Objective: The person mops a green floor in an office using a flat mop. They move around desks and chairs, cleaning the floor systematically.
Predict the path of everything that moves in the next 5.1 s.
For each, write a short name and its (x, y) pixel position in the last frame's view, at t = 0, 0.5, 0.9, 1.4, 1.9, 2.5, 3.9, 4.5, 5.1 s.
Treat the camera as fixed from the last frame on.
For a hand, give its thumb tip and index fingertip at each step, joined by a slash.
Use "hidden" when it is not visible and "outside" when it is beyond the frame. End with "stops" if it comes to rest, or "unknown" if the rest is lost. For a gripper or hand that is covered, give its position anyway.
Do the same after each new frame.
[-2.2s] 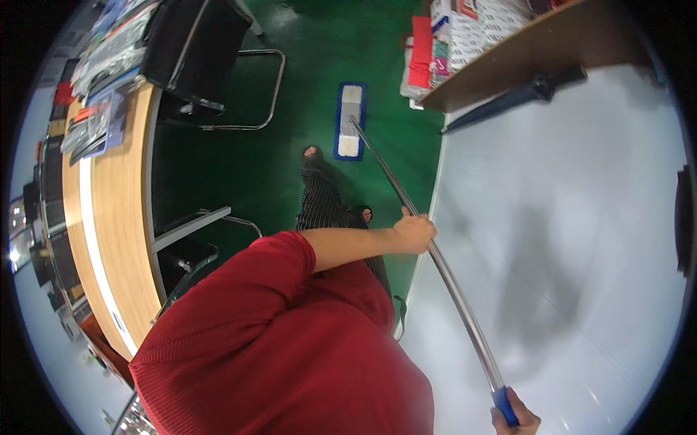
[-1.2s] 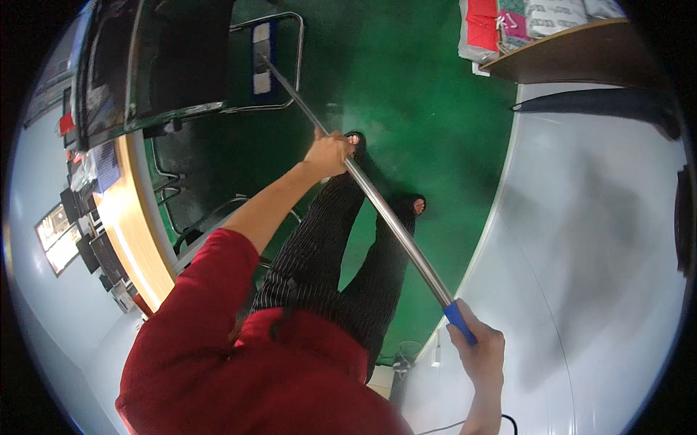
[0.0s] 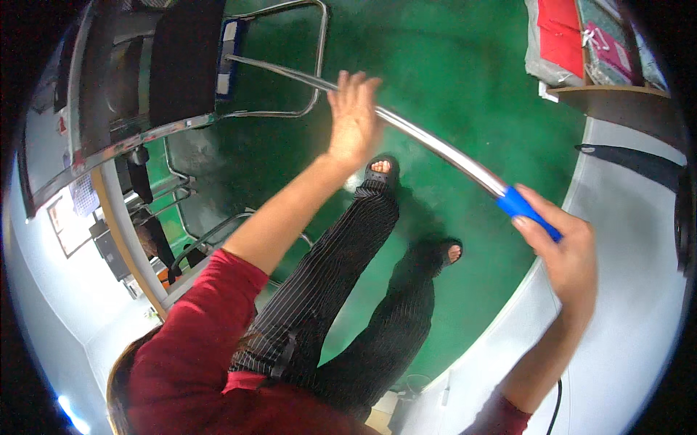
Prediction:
flat mop with metal pole and blue grip: (325, 86) (293, 94) (298, 116) (265, 256) (219, 208) (316, 322) (264, 315) (216, 220) (254, 251)
left hand: (383, 113)/(374, 81) (304, 99)/(298, 83) (333, 119)/(316, 83) (464, 321)/(468, 299) (277, 175)/(272, 158) (363, 254)/(368, 238) (279, 302)/(278, 299) (224, 209)/(220, 199) (296, 279)/(275, 261)
right hand: (519, 223)/(525, 190) (404, 170)/(411, 132) (492, 339)/(517, 258) unknown

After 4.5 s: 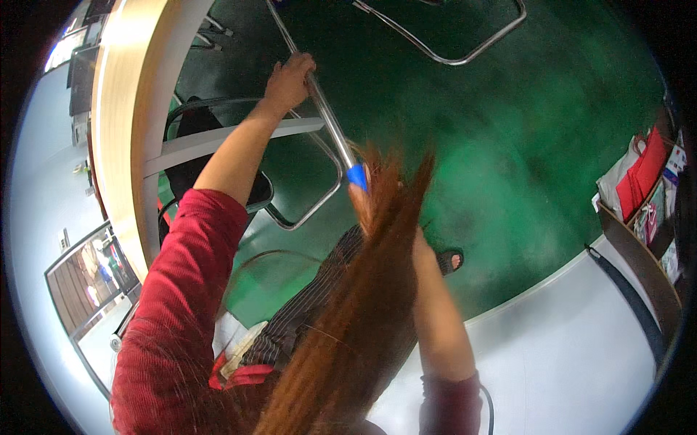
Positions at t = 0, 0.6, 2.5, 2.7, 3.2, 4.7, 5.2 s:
flat mop with metal pole and blue grip: (315, 89) (353, 163) (309, 35) (339, 52) (450, 148) outside (81, 333)
left hand: (306, 82)/(312, 68) (385, 225)/(385, 193) (352, 263)/(349, 261) (344, 223)/(344, 225) (479, 148)/(477, 153) (475, 40)/(438, 41) (400, 52)/(371, 100)
right hand: (357, 192)/(366, 163) (438, 362)/(446, 339) (379, 93)/(376, 70) (444, 163)/(443, 128) (584, 349)/(594, 317) unknown

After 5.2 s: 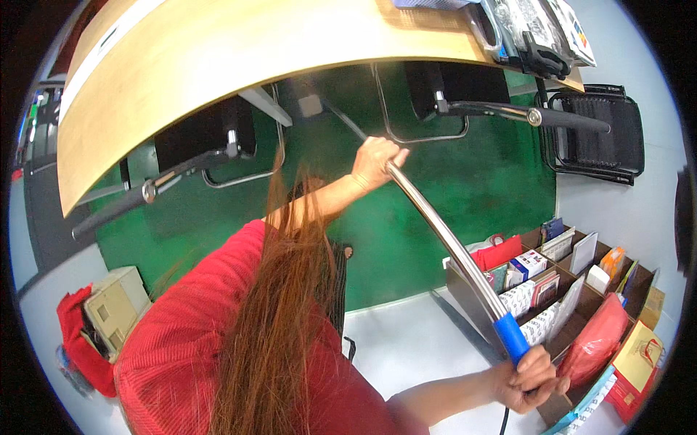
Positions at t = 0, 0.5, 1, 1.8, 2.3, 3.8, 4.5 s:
flat mop with metal pole and blue grip: (397, 176) (447, 333) (438, 365) (311, 364) (360, 404) (253, 410) (243, 408)
left hand: (404, 154)/(389, 160) (457, 297)/(442, 294) (434, 340)/(440, 340) (316, 333)/(321, 333) (346, 405)/(347, 404) (260, 384)/(262, 385) (234, 394)/(236, 393)
right hand: (552, 387)/(561, 383) outside outside outside outside outside outside

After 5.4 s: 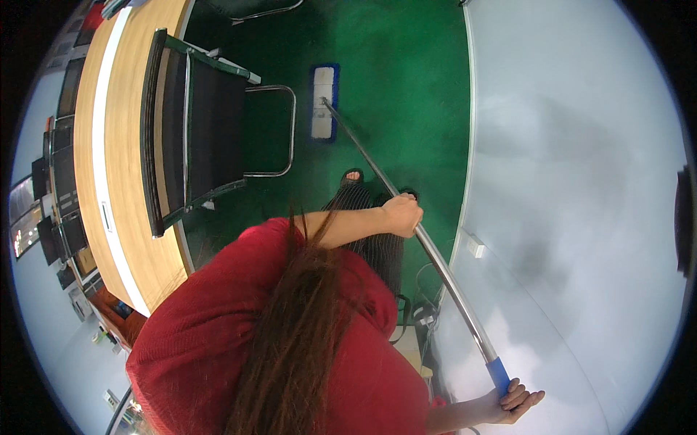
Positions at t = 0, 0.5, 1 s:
flat mop with metal pole and blue grip: (394, 192) (390, 239) (373, 220)
left hand: (410, 233)/(407, 225) (407, 273)/(403, 267) (359, 222)/(357, 218)
right hand: (535, 401)/(542, 391) (540, 395)/(546, 386) (495, 296)/(497, 295)

